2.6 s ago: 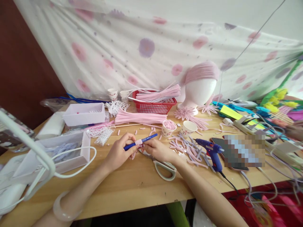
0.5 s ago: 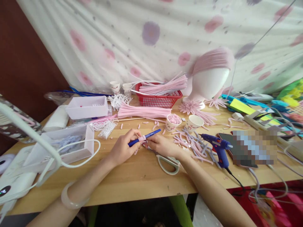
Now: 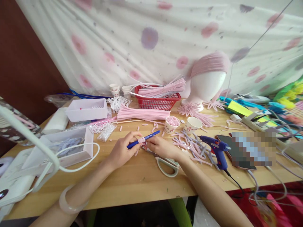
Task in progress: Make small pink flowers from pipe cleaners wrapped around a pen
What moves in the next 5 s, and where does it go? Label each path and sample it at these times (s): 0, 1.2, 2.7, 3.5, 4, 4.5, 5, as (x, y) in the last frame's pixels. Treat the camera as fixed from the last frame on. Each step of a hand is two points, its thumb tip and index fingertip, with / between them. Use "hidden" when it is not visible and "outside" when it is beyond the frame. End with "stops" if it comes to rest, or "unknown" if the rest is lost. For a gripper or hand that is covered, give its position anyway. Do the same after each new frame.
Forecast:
blue pen: (143, 139) (142, 138) (151, 155) (155, 166) (154, 166) (153, 163) (152, 163)
pink pipe cleaner: (142, 141) (141, 139) (151, 157) (155, 168) (153, 169) (152, 166) (152, 166)
left hand: (141, 143)/(142, 137) (140, 141)/(141, 139) (152, 157)/(152, 155) (155, 171)/(149, 167) (154, 171)/(152, 166) (152, 169)/(153, 163) (153, 167)/(149, 169)
right hand: (145, 144)/(142, 150) (144, 143)/(144, 150) (156, 161)/(152, 172) (164, 159)/(159, 178) (162, 160)/(159, 178) (153, 167)/(151, 189) (154, 169)/(157, 187)

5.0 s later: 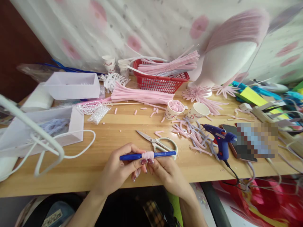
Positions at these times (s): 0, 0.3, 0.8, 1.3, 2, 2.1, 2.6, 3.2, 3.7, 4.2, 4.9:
blue pen: (148, 155) (150, 154) (158, 157) (135, 147) (122, 128) stops
pink pipe cleaner: (148, 156) (150, 155) (159, 156) (190, 145) (157, 169) (158, 175) (158, 164) (153, 161) (147, 159) (151, 172) (152, 175)
left hand: (149, 158)/(144, 158) (147, 157)/(146, 153) (147, 166)/(159, 158) (121, 158)/(129, 148) (154, 167)/(163, 164) (151, 166)/(159, 166) (150, 164)/(155, 164) (155, 159)/(153, 160) (146, 156)/(148, 153) (151, 166)/(154, 167) (152, 166)/(151, 171)
right hand: (149, 159)/(152, 176) (151, 154)/(140, 161) (152, 157)/(148, 165) (184, 143)/(181, 158) (157, 168)/(158, 182) (155, 168)/(156, 184) (177, 174)/(163, 170) (156, 168)/(160, 172) (152, 171)/(147, 171) (144, 179)/(155, 177) (155, 164)/(155, 173)

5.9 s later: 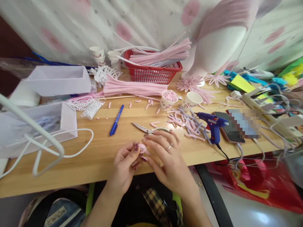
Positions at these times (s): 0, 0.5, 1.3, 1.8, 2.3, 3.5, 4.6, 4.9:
pink pipe cleaner: (142, 149) (147, 170) (148, 153) (146, 149) (146, 157) (138, 145) stops
left hand: (142, 146)/(143, 151) (149, 163)/(144, 176) (146, 155)/(152, 159) (148, 154)/(148, 147) (138, 161)/(149, 159) (135, 150)/(138, 146) (133, 155)/(139, 148) (133, 155)/(140, 148)
right hand: (148, 153)/(143, 143) (148, 175)/(148, 186) (153, 159)/(150, 167) (154, 154)/(148, 156) (151, 159)/(145, 165) (142, 150)/(134, 143) (142, 153)/(137, 144) (143, 153)/(136, 144)

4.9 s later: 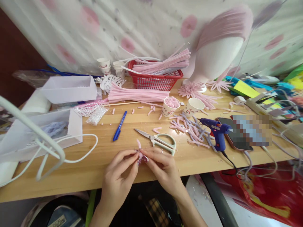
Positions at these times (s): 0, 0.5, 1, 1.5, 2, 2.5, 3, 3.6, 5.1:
pink pipe cleaner: (141, 153) (141, 154) (143, 154) (144, 154) (142, 154) (144, 154) (142, 154) (143, 159) (144, 158)
left hand: (135, 162)/(142, 155) (136, 160)/(142, 154) (137, 159)/(141, 155) (140, 156)/(140, 162) (143, 156)/(140, 167) (139, 162)/(144, 164) (138, 152)/(138, 163) (140, 157)/(137, 171) (140, 166)/(142, 170)
right hand: (145, 159)/(138, 150) (146, 159)/(139, 150) (144, 158)/(139, 151) (145, 160)/(148, 156) (149, 164)/(147, 167) (149, 162)/(154, 160) (144, 162)/(142, 151) (144, 158)/(142, 159) (144, 156)/(143, 167)

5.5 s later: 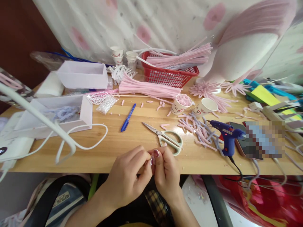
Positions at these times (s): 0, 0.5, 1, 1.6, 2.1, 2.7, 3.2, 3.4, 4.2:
pink pipe cleaner: (153, 157) (154, 152) (152, 149) (148, 149) (148, 148) (147, 152) (149, 151) (150, 154) (147, 152)
left hand: (148, 161)/(148, 172) (152, 149)/(151, 160) (148, 142)/(151, 151) (139, 156)/(147, 151) (140, 152)/(146, 150) (140, 154)/(146, 156) (143, 156)/(148, 151) (140, 161)/(148, 154) (140, 153)/(143, 159)
right hand: (155, 153)/(151, 160) (157, 145)/(153, 155) (157, 150)/(150, 144) (151, 157)/(147, 143) (148, 156)/(145, 139) (150, 160)/(146, 142) (152, 154)/(153, 151) (153, 155)/(157, 150) (150, 154)/(150, 144)

